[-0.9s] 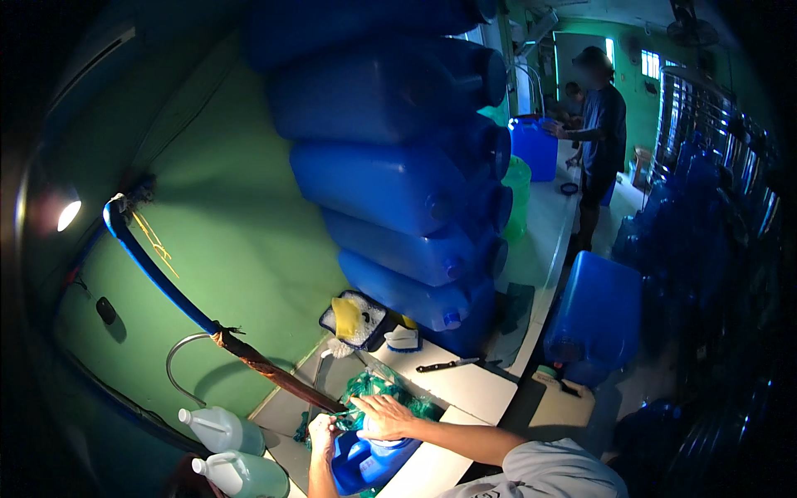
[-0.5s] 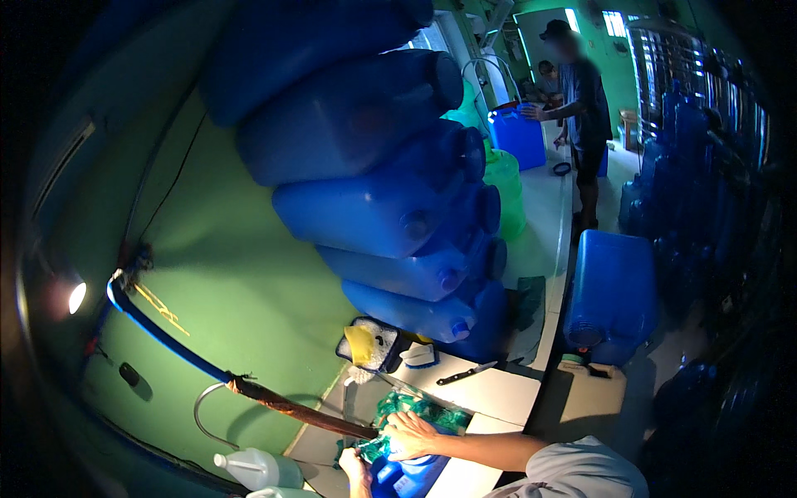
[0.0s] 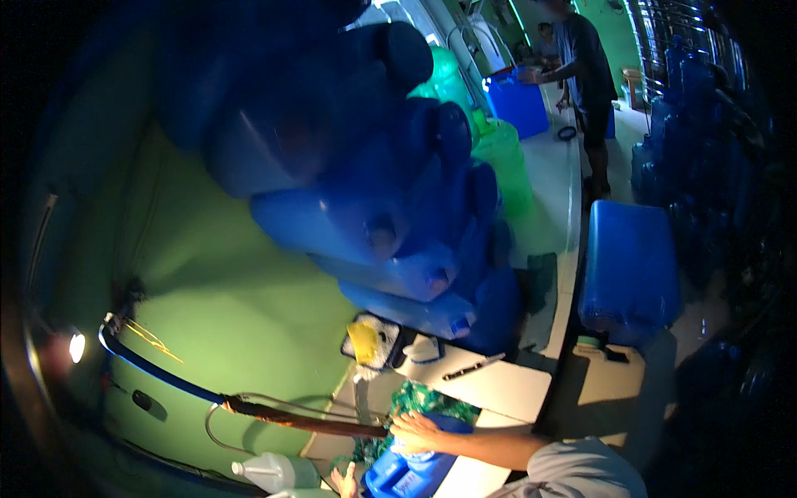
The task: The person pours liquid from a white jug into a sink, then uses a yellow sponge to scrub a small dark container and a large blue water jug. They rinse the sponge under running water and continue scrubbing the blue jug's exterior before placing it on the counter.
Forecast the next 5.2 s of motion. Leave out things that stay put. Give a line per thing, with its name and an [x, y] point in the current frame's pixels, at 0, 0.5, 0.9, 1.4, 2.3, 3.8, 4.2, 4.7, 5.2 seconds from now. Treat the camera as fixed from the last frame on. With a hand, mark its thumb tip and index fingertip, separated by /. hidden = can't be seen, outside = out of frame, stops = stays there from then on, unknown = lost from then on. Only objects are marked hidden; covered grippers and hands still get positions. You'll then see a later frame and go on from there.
yellow sponge: [362, 340] [362, 340] [362, 340] [362, 340] [361, 341] [387, 437] [412, 438] [414, 471] [406, 469]
left hand: [342, 465]/[338, 466] [378, 497]/[371, 493] [368, 480]/[371, 486] [374, 481]/[367, 476] [404, 458]/[392, 467] [401, 438]/[400, 440] [363, 441]/[362, 439] [446, 471]/[424, 468] [421, 463]/[402, 453]
right hand: [396, 450]/[397, 430] [418, 462]/[399, 426] [441, 461]/[410, 454] [355, 454]/[378, 444] [364, 343]/[369, 320] [402, 431]/[386, 424] [390, 427]/[384, 421] [390, 450]/[392, 445] [398, 457]/[395, 446]

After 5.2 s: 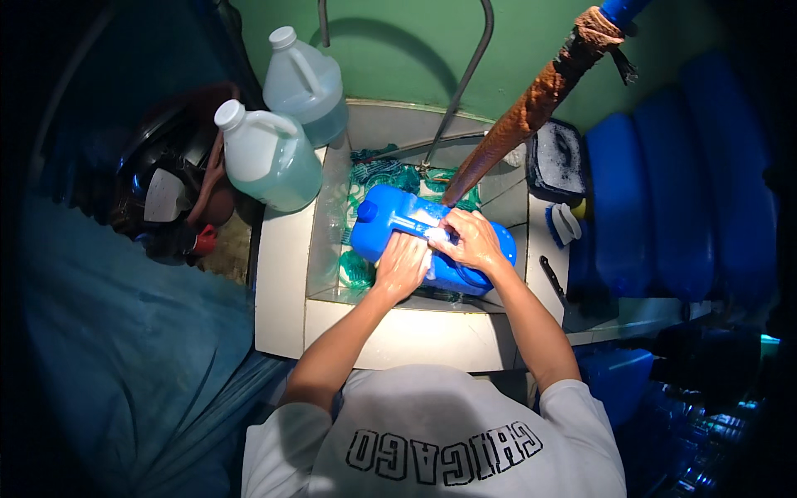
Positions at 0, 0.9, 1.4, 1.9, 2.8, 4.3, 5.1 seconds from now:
blue plastic water jug: [430, 243] [436, 251] [439, 238] [438, 241] [426, 266] [395, 245] [406, 235]
yellow sponge: [413, 253] [407, 203] [382, 269] [479, 234] [425, 260] [454, 301] [507, 254]
left hand: [424, 262]/[428, 233] [399, 216]/[404, 215] [366, 231]/[389, 228] [438, 208]/[434, 203] [423, 331]/[416, 316] [347, 287]/[334, 280] [401, 273]/[387, 256]
right hand: [435, 243]/[446, 230] [436, 261]/[439, 247] [435, 247]/[443, 234] [467, 249]/[474, 231] [411, 252]/[391, 231] [453, 279]/[455, 251] [500, 243]/[504, 222]

